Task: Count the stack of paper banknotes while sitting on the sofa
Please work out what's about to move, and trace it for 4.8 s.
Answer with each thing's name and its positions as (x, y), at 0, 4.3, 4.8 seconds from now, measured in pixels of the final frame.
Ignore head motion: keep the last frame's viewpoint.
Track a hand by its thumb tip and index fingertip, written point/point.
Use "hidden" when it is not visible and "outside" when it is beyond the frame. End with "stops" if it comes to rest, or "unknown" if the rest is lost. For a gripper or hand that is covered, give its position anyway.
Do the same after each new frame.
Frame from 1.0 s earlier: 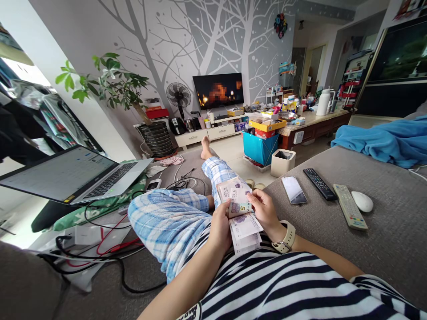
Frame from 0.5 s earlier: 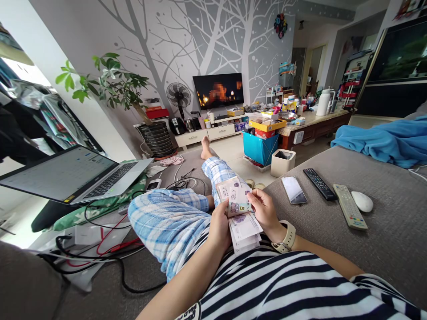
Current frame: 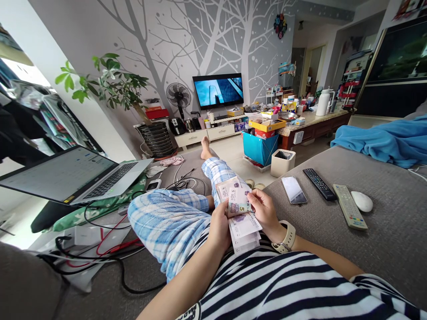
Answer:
stack of paper banknotes: (240, 209) hidden (224, 119)

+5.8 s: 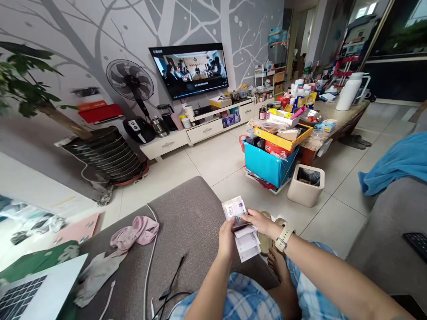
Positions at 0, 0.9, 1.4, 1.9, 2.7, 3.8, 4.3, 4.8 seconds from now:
stack of paper banknotes: (241, 227) (245, 216) (239, 222) (237, 217) (242, 216) stops
left hand: (237, 217)/(240, 216) (241, 204)/(243, 204) (230, 208)/(235, 207) (233, 209)/(236, 208) (238, 207)/(238, 207) (236, 207)/(240, 206) stops
right hand: (238, 216)/(237, 216) (248, 221)/(241, 204) (241, 222)/(233, 206) (244, 205)/(246, 198) (245, 205)/(251, 207) (246, 203)/(250, 207) stops

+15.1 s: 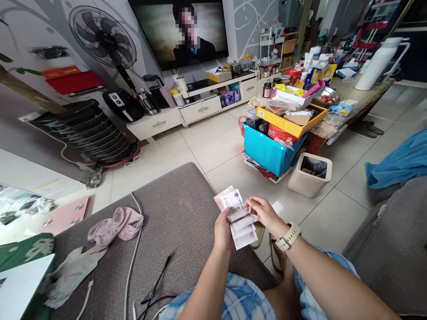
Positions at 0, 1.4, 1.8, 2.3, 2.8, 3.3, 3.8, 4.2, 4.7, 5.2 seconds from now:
right hand: (246, 199)/(246, 209) (243, 204)/(248, 209) stops

